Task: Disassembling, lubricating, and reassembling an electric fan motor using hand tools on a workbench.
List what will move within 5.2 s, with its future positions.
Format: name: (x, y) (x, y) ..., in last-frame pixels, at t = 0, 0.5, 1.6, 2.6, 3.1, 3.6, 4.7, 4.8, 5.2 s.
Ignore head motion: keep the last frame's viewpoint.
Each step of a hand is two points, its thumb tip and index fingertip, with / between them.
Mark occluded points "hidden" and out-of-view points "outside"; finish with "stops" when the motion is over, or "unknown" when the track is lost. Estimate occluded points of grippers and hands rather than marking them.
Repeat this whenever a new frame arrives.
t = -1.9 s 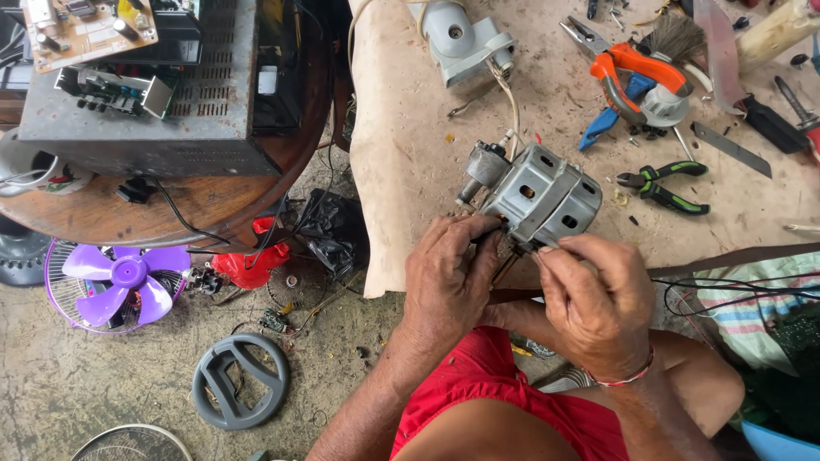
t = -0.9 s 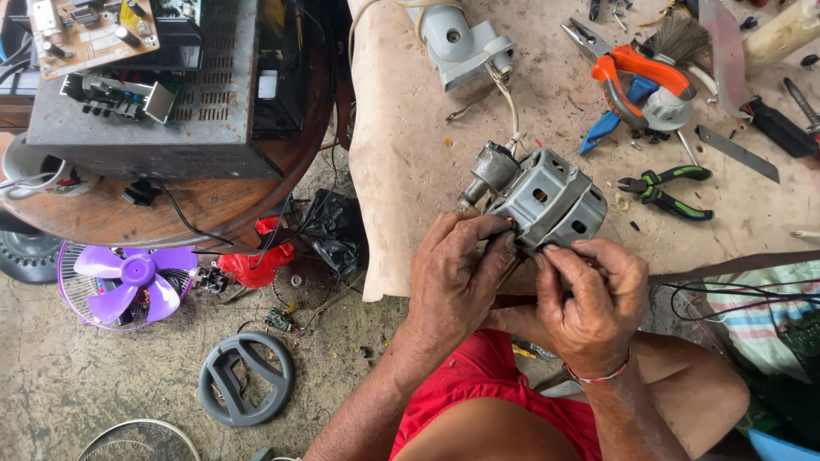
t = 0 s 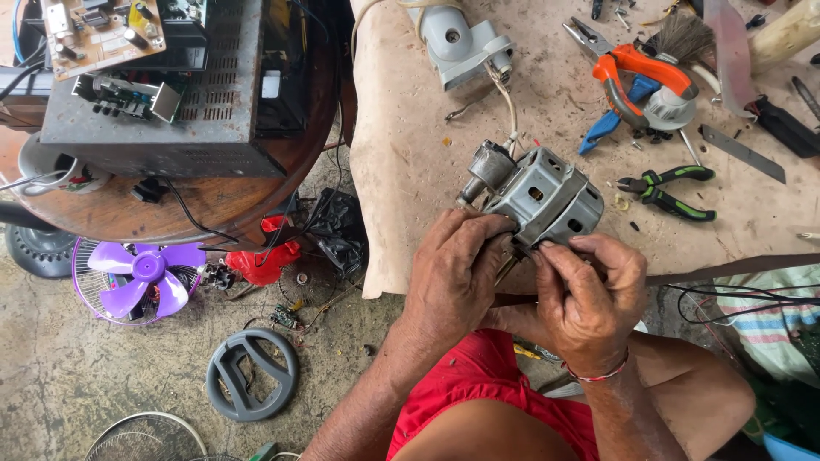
screwdriver with stars-and-stripes handle: (812, 105) (812, 105) (812, 105) (812, 105) outside (741, 338) (678, 322) (684, 324) (694, 324)
left hand: (505, 232)/(511, 220) (516, 244)/(515, 223) (516, 240)/(518, 224) (523, 260)/(504, 225) (528, 252)/(509, 225) stops
right hand: (543, 250)/(545, 244) (544, 250)/(545, 244) (536, 251)/(541, 240) (798, 214)/(806, 190) outside (679, 355)/(706, 316) (634, 349)/(681, 323) (647, 364)/(693, 322) (674, 369)/(694, 334)

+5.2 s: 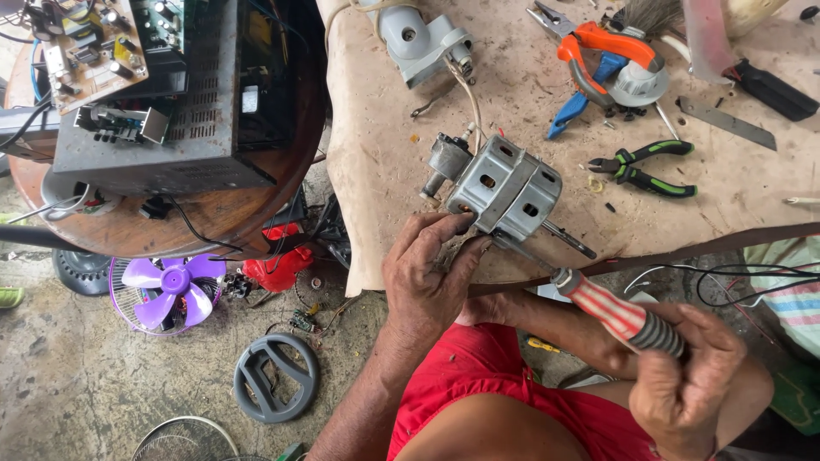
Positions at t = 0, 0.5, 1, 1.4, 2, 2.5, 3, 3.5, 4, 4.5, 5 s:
left hand: (486, 238)/(469, 217) (486, 239)/(469, 215) (485, 238)/(470, 214) (484, 252)/(471, 214) (471, 258)/(470, 215) stops
right hand: (651, 352)/(672, 315) (643, 352)/(666, 309) (641, 354)/(664, 310) (666, 356)/(670, 303) (655, 354)/(670, 301) (666, 358)/(668, 295) (659, 353)/(660, 306) (650, 357)/(660, 315) (643, 361)/(661, 323) (637, 365)/(667, 322) (641, 361)/(651, 317)

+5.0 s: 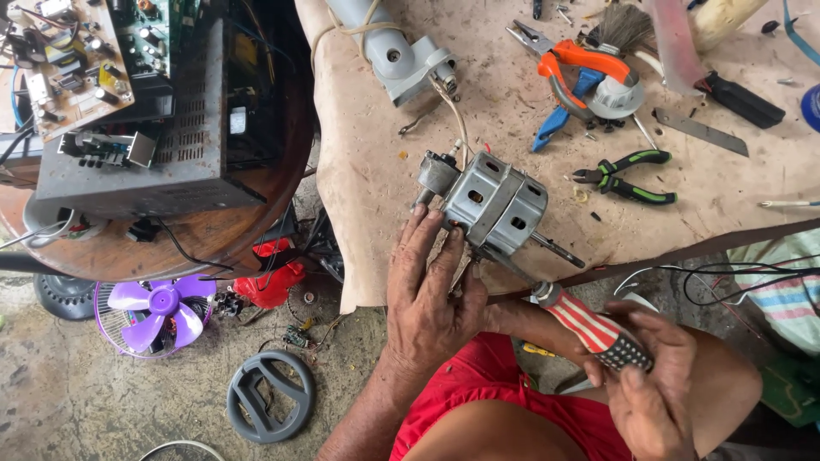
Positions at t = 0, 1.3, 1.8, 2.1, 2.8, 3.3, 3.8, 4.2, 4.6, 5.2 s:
screwdriver with stars-and-stripes handle: (571, 314) (575, 310) (567, 310) (556, 314) (548, 314) (540, 322) (544, 326) (671, 321) (732, 149) (757, 141)
left hand: (465, 268)/(459, 236) (466, 267)/(457, 234) (520, 287)/(470, 177) (511, 292)/(473, 155) (513, 270)/(468, 165) (511, 255)/(469, 167) (511, 254)/(470, 166) (505, 256)/(470, 164) (539, 234)/(499, 141) (508, 242)/(466, 140)
right hand: (631, 365)/(638, 320) (652, 351)/(635, 316) (582, 354)/(600, 311) (566, 350)/(571, 313) (568, 350)/(552, 305) (548, 353)/(531, 308) (560, 356)/(541, 303) (676, 349)/(670, 292) (731, 176)/(747, 130) (621, 131)/(623, 120)

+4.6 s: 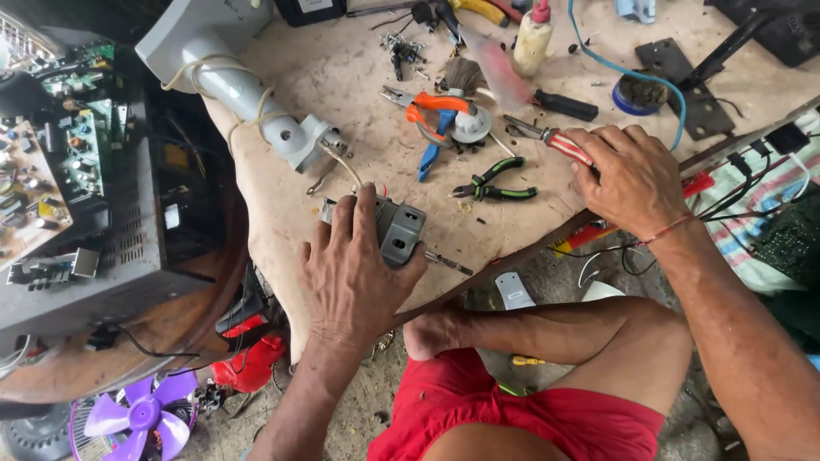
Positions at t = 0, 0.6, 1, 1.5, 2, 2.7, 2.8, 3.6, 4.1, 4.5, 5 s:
grey metal fan motor: (382, 228) (368, 232) (351, 231) (336, 212) (333, 244) (370, 245) (365, 248) (355, 246) stops
screwdriver with stars-and-stripes handle: (566, 146) (586, 131) stops
small dark screw: hidden hidden hidden (487, 162) (456, 252) (474, 239) (484, 250) (429, 281) (398, 291) (374, 298) (386, 297)
left hand: (423, 249)/(367, 185) (397, 262)/(331, 191) (379, 272)/(311, 216) (368, 251)/(280, 211) (368, 283)/(278, 235) (409, 273)/(319, 238) (412, 282)/(318, 248) (422, 302)/(412, 274) (392, 303)/(385, 282) (360, 309)/(368, 293) (337, 306)/(354, 297)
right hand: (576, 166)/(573, 130) (485, 152)/(487, 143) (472, 149)/(475, 140) (495, 163)/(475, 155) (459, 256)/(459, 244) (471, 244)/(471, 232) (479, 254)/(484, 245) (449, 286)/(449, 274) (424, 288)/(414, 287) (402, 312)/(396, 298) (393, 306)/(391, 298)

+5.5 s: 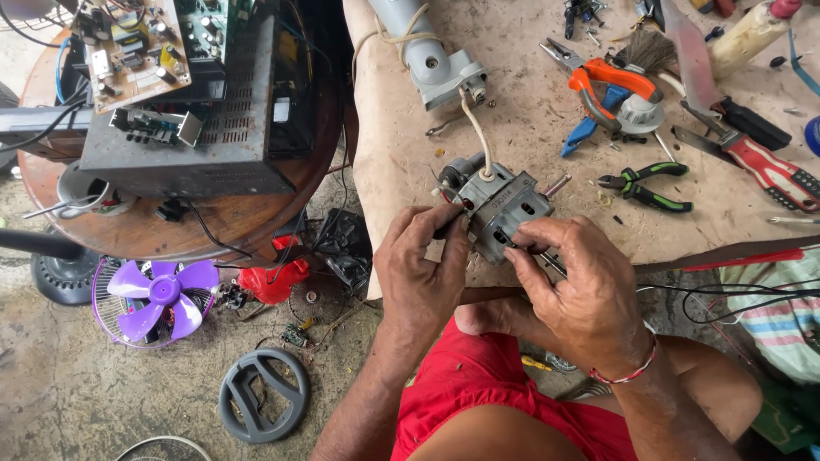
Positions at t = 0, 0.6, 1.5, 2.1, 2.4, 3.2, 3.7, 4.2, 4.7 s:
left hand: (460, 219)/(461, 206) (463, 219)/(465, 209) (467, 217)/(469, 206) (472, 227)/(479, 202) (482, 230)/(483, 204) (490, 222)/(493, 202) (492, 220)/(495, 202) (495, 218)/(498, 202) (497, 214)/(501, 199)
right hand: (512, 250)/(522, 229) (507, 242)/(499, 213) (503, 235)/(503, 225) (508, 234)/(506, 223) (511, 237)/(515, 226) (521, 229)/(523, 224) (526, 226)/(532, 218) stops

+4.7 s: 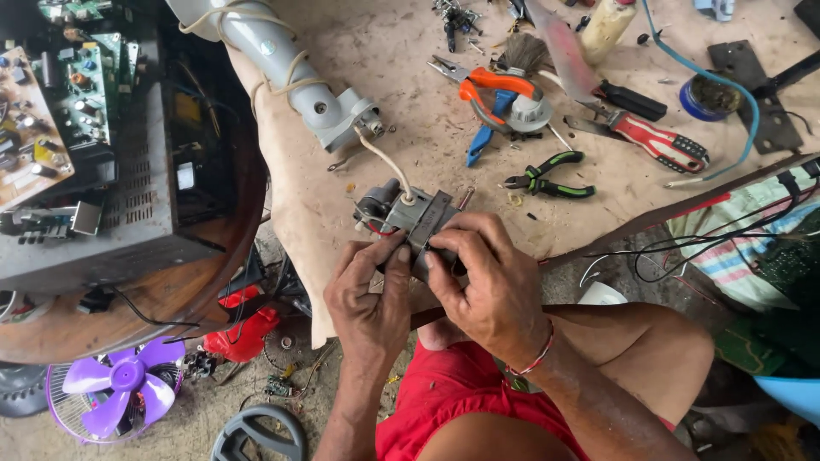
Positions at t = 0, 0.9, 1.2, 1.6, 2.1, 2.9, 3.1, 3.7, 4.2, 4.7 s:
screwdriver with stars-and-stripes handle: (648, 137) (660, 143) (587, 283) (532, 309) stops
left hand: (403, 247)/(403, 230) (420, 263)/(393, 238) stops
right hand: (431, 249)/(433, 241) (660, 173)/(678, 161) (590, 303)/(619, 267) (549, 338)/(572, 304) (574, 339)/(578, 328) (576, 365)/(601, 306) (582, 381)/(565, 326) (590, 352)/(581, 318) (576, 359)/(616, 325) (590, 359)/(613, 320)

